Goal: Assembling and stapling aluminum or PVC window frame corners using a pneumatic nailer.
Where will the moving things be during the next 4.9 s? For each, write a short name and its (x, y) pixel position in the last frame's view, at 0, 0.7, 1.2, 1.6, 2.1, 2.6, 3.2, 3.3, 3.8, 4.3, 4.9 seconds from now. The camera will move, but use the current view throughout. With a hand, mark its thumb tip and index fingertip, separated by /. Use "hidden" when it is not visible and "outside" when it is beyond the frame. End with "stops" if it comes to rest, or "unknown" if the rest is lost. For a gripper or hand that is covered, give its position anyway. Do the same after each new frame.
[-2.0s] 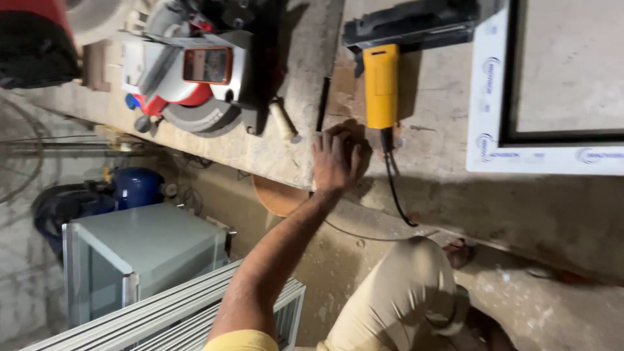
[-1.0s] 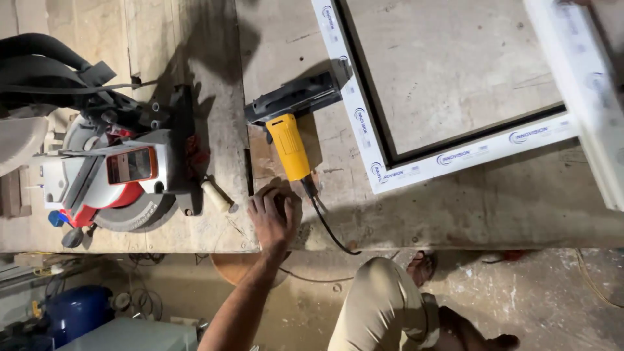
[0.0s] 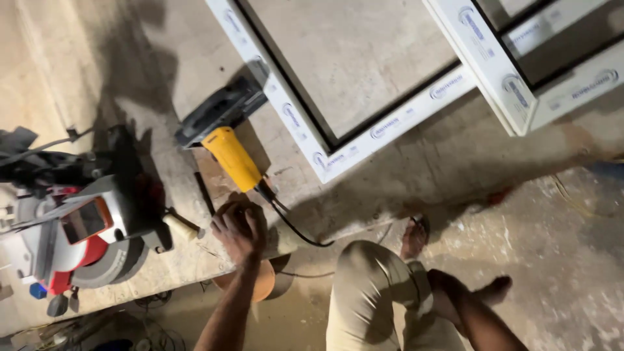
white PVC window frame: (512, 93) (512, 93) (512, 93) (512, 93) (512, 93) outside (489, 15) (500, 13) outside outside (476, 5)
left hand: (250, 211)/(237, 204) (243, 213)/(230, 206) (245, 213)/(231, 209) (251, 213)/(237, 208) (271, 205)/(258, 204) (286, 199)/(275, 195) (334, 90)/(291, 84) (333, 85)/(295, 86) (335, 75)/(304, 89) (334, 108)/(304, 130) (358, 120)/(338, 136)
right hand: (422, 282)/(424, 282) (414, 291)/(415, 301) (431, 283)/(424, 299) (432, 203)/(426, 212) (610, 27)/(588, 28) (502, 5)/(514, 8) outside outside outside outside outside

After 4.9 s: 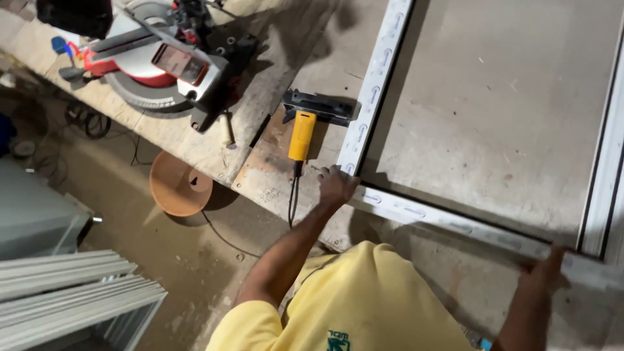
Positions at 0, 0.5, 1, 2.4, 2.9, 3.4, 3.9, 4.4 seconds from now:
yellow and black corded power tool: (306, 119) (306, 119) (257, 131) (276, 153) (283, 267) (309, 293) (346, 248) (364, 235)
white PVC window frame: (458, 226) (397, 246) (365, 228) (332, 178) (339, 232) (387, 166) stops
left hand: (359, 181)/(339, 170) (328, 202)/(312, 182) (296, 204)/(294, 192) (267, 206)/(292, 191) (349, 214)/(336, 224) (271, 234)/(288, 237) (317, 225)/(344, 208) (351, 217)/(372, 207)

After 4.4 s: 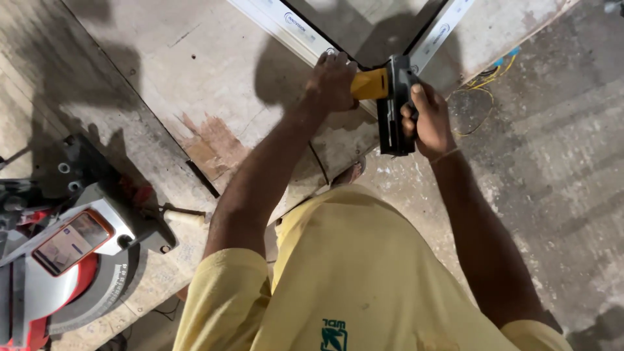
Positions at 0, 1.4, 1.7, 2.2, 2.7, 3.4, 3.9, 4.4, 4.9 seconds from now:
yellow and black corded power tool: (388, 90) (390, 81) (391, 96) (377, 95) (381, 102) (390, 112) (390, 111) (414, 136) (466, 210)
white PVC window frame: (312, 41) (312, 41) (312, 41) (312, 41) (312, 41) (312, 41) (312, 41) (394, 92) (385, 94)
left hand: (351, 98)/(346, 69) (393, 50)/(393, 33) (393, 108)/(390, 94) (386, 60)/(383, 48) (379, 107)/(381, 91) (392, 144)/(386, 109) (382, 126)/(385, 92) (383, 92)/(367, 76) (376, 121)/(377, 77)
right hand: (416, 86)/(405, 79) (444, 42)/(433, 54) (456, 38)/(443, 44) (450, 48)/(440, 55) (418, 73)/(410, 87) (423, 77)/(412, 91) (422, 79)/(411, 94) (446, 141)/(434, 151) (484, 217)/(475, 226)

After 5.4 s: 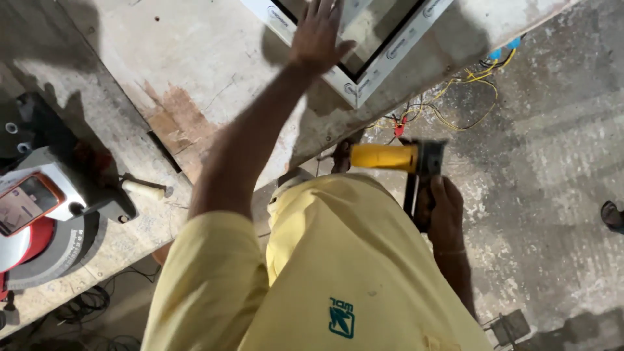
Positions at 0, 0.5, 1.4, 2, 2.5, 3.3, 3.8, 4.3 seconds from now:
yellow and black corded power tool: (411, 161) (360, 83) (355, 100) (358, 102) (348, 101) (344, 104) (344, 113) (420, 174)
white PVC window frame: (346, 15) (325, 5) stops
left hand: (349, 48)/(338, 1) (344, 88)/(321, 70) (356, 128)/(348, 100) (355, 140)/(348, 108) (340, 135)/(338, 104) (338, 131)/(337, 99) (342, 144)/(336, 113) (317, 90)/(320, 104)
right hand: (438, 177)/(427, 185) (385, 74)/(375, 90) (378, 71)/(373, 91) (380, 69)/(373, 90) (364, 69)/(358, 91) (365, 76)/(359, 98) (362, 81)/(357, 101) (434, 177)/(423, 188)

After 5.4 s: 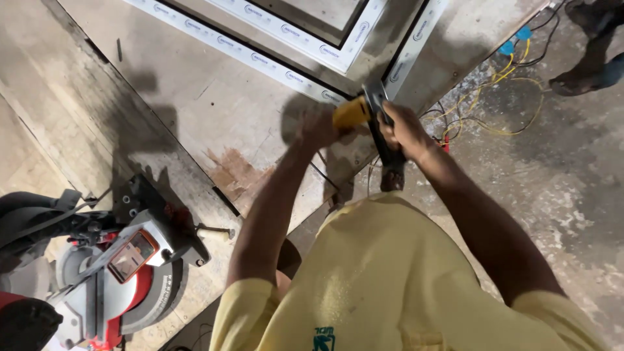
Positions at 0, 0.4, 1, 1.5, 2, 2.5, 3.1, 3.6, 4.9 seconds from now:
yellow and black corded power tool: (369, 112) (372, 106) (374, 119) (373, 125) (455, 173) (469, 184) (442, 169) (458, 177) (474, 164)
white PVC window frame: (302, 84) (302, 84) (302, 84) (302, 84) (333, 103) (319, 130) (274, 122) (280, 109) (268, 168)
white PVC window frame: (322, 49) (322, 49) (322, 49) (322, 49) (322, 49) (309, 77) (280, 53) (278, 58) (292, 98)
left hand: (353, 135)/(339, 118) (353, 121)/(340, 98) (369, 136)/(363, 114) (375, 156)/(368, 131) (365, 117)/(371, 129) (332, 143)/(326, 138) (334, 98)/(317, 79) (377, 80)/(355, 65) (376, 132)/(362, 116)
right hand: (389, 103)/(385, 122) (384, 89)/(381, 107) (385, 89)/(383, 107) (382, 91)/(381, 109) (481, 171)/(475, 189) (482, 187)/(479, 203) (454, 175)/(452, 190) (470, 189)/(466, 202) (491, 171)/(492, 187)

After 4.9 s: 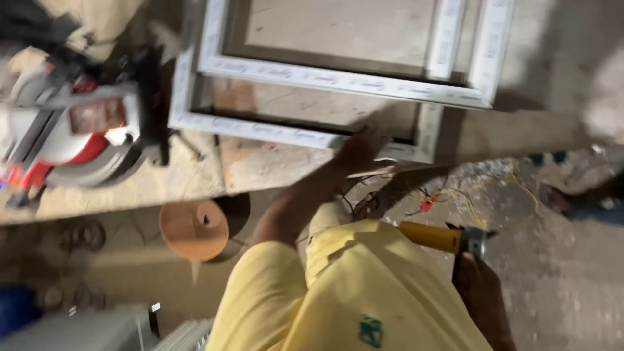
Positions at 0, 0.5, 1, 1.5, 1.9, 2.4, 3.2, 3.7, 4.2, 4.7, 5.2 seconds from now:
yellow and black corded power tool: (456, 242) (451, 235) (449, 213) (456, 215) (451, 212) (458, 224) (385, 151) (378, 132) (380, 132) (377, 128) (383, 137)
white PVC window frame: (341, 83) (316, 78) (297, 132) (297, 68) (287, 139) (280, 145) (321, 142) (325, 136) stops
left hand: (393, 164)/(390, 142) (406, 110)/(386, 89) (386, 161)/(369, 127) (365, 93)/(339, 71) (346, 158)/(340, 121) (322, 164)/(325, 134) (334, 149)/(315, 121) (362, 136)/(337, 131) (390, 144)/(362, 122) (386, 136)/(362, 116) (397, 158)/(376, 136)
right hand: (467, 256)/(458, 268) (463, 251)/(454, 261) (457, 229)/(456, 245) (462, 227)/(458, 242) (455, 225)/(454, 239) (466, 234)/(462, 246) (418, 143)/(415, 163) (391, 112)/(395, 128) (379, 104)/(386, 120) stops

